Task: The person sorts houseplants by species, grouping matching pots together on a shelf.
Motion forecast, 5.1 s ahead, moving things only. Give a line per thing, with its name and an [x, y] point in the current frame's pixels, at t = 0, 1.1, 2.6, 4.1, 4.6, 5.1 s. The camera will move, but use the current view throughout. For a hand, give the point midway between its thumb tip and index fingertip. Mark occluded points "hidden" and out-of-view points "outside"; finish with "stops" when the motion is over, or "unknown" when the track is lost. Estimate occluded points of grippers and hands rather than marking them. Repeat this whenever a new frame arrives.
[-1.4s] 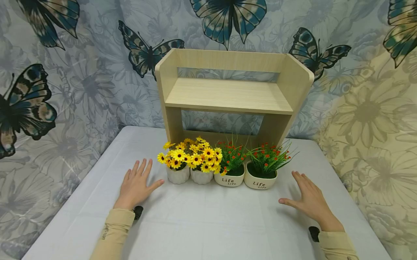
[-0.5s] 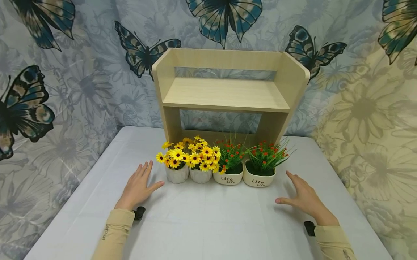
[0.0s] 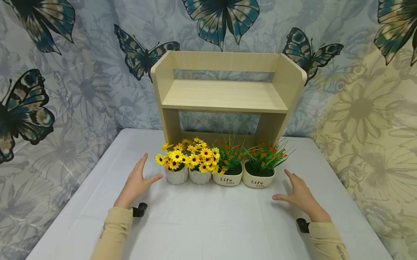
white "Life" pot with red flowers: [259, 169] [259, 169] [260, 169] [271, 168] [275, 152] [272, 138]
left hand: [159, 164] [159, 139] [167, 116] [166, 114] stops
right hand: [286, 183] [274, 174] [270, 172] [282, 171] [285, 157] [281, 142]

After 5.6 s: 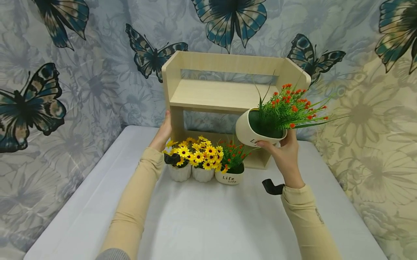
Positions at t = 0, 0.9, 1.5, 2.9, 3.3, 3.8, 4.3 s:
white "Life" pot with red flowers: [268, 123] [242, 98] [224, 90] [203, 82] [201, 79] [201, 78] hidden
right hand: [274, 128] [249, 104] [232, 97] [215, 83] [213, 82] [213, 80] unknown

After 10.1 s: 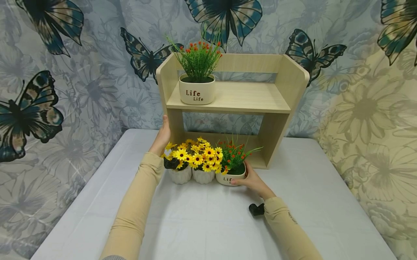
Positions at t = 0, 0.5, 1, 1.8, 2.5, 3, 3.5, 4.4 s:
white "Life" pot with red flowers: [232, 168] [232, 167] [232, 167] [238, 167] [249, 164] [255, 162] [256, 158] [257, 149]
right hand: [242, 169] [241, 169] [242, 168] [248, 169] [259, 166] [265, 164] [266, 161] [267, 154]

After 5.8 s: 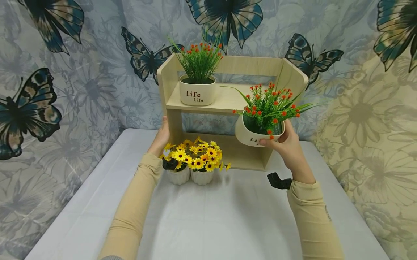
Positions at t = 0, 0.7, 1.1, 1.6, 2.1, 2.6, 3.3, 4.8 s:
white "Life" pot with red flowers: [262, 123] [262, 99] [261, 93] [259, 87] [254, 85] stops
right hand: [272, 127] [273, 104] [271, 96] [270, 90] [266, 87] [264, 86] [263, 87] [275, 89]

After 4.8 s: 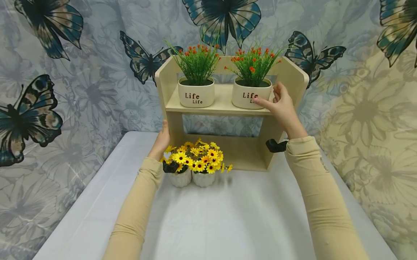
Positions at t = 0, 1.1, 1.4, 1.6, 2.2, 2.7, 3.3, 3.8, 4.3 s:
right hand: [274, 89] [266, 141] [253, 154] [246, 160] [236, 174] [225, 175] [215, 171] [211, 171] [206, 171]

